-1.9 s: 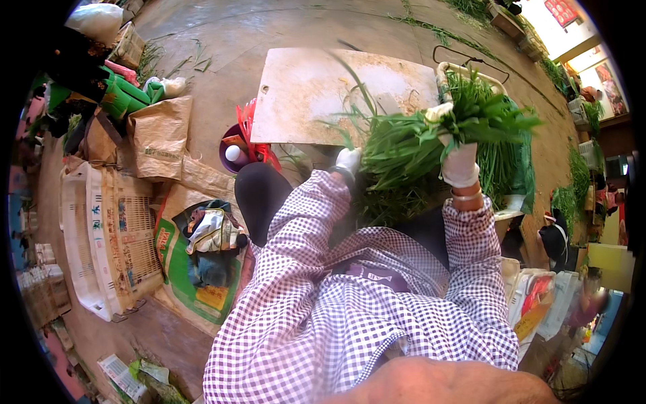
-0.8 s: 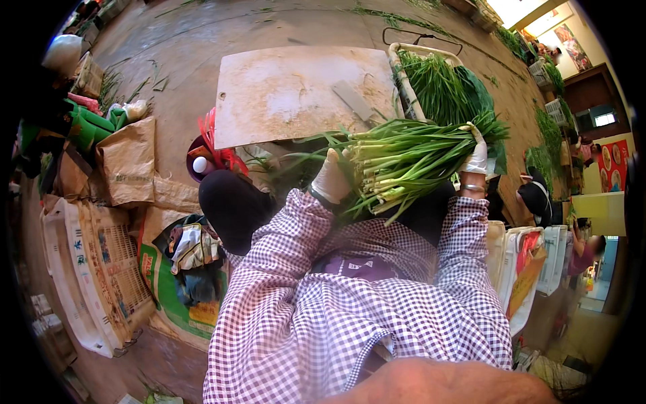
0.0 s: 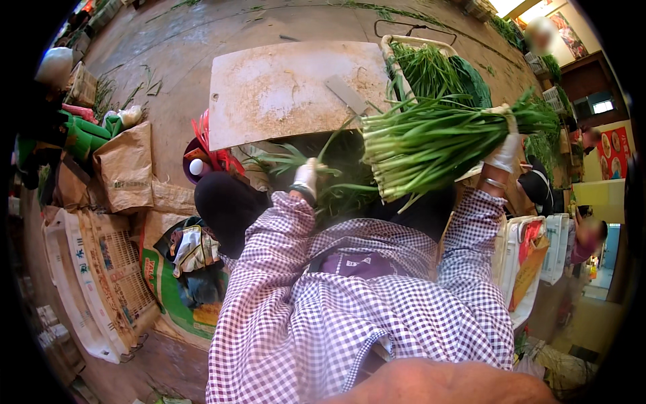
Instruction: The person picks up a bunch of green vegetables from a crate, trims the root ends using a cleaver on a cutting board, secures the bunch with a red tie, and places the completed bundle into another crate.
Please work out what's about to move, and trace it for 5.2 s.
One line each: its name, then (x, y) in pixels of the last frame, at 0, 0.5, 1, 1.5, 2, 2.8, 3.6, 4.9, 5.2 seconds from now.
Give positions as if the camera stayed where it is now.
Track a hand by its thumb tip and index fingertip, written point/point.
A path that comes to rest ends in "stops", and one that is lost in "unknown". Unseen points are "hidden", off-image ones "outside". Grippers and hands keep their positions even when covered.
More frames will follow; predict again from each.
bunch of green garlic chives: (444, 141) (435, 148) (434, 153) (436, 154) (439, 159) (441, 160) (466, 168) (442, 146) (447, 145)
left hand: (315, 157)/(322, 162) (354, 145)/(385, 143) (374, 159)/(388, 164) (377, 167)/(384, 164) (374, 180)/(388, 175) (373, 152)/(380, 158) (365, 199)/(362, 195) (367, 150)/(368, 152) (340, 156)/(343, 159)
right hand: (508, 110)/(502, 110) (488, 118)/(484, 120) (489, 124)/(485, 121) (498, 130)/(494, 128) (501, 130)/(497, 130) (505, 132)/(499, 131) (542, 150)/(539, 151) (493, 118)/(490, 117) (498, 118)/(493, 116)

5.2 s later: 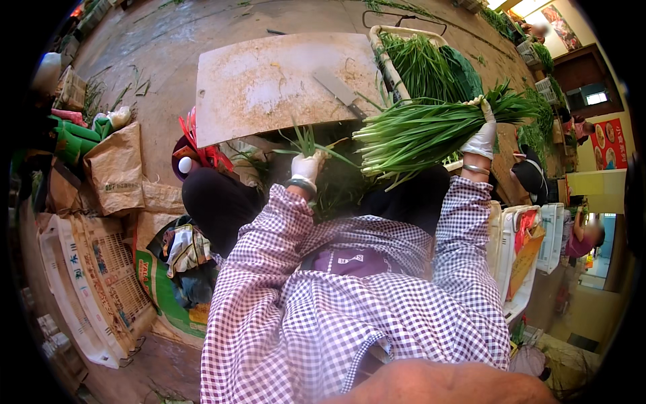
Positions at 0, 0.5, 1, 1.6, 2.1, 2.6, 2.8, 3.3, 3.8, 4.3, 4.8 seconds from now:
bunch of green garlic chives: (432, 130) (436, 132) (436, 126) (423, 117) (412, 119) (429, 121) (417, 120) (412, 120) (414, 123) (425, 121) (419, 138)
left hand: (322, 149)/(325, 152) (334, 187)/(332, 167) (325, 173)/(330, 174) (346, 164)/(353, 167) (363, 139)/(362, 129) (347, 166)/(346, 163) (366, 152)/(359, 142) (365, 158)/(358, 150) (351, 160)/(361, 159) (349, 192)/(355, 191) (353, 152)/(369, 152)
right hand: (484, 100)/(479, 98) (483, 98)/(480, 99) (485, 97)/(480, 97) (476, 94)/(471, 93) (460, 88)/(457, 88) (484, 95)/(480, 94) (470, 88)/(466, 88) (460, 86)/(456, 87) (475, 91)/(471, 91) (482, 93)/(477, 92) (478, 101)/(475, 98)

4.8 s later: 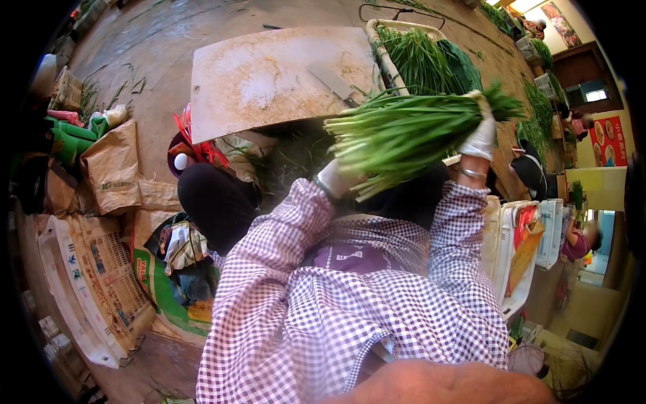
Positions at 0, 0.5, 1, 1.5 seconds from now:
bunch of green garlic chives: (417, 132) (420, 147) (431, 150) (422, 149)
left hand: (350, 146)/(366, 146) (338, 147)/(352, 145) (328, 137)/(363, 138) (342, 161)/(372, 154)
right hand: (478, 95)/(475, 93) (493, 123)/(491, 120) (513, 134)/(510, 128) (499, 120)/(495, 117)

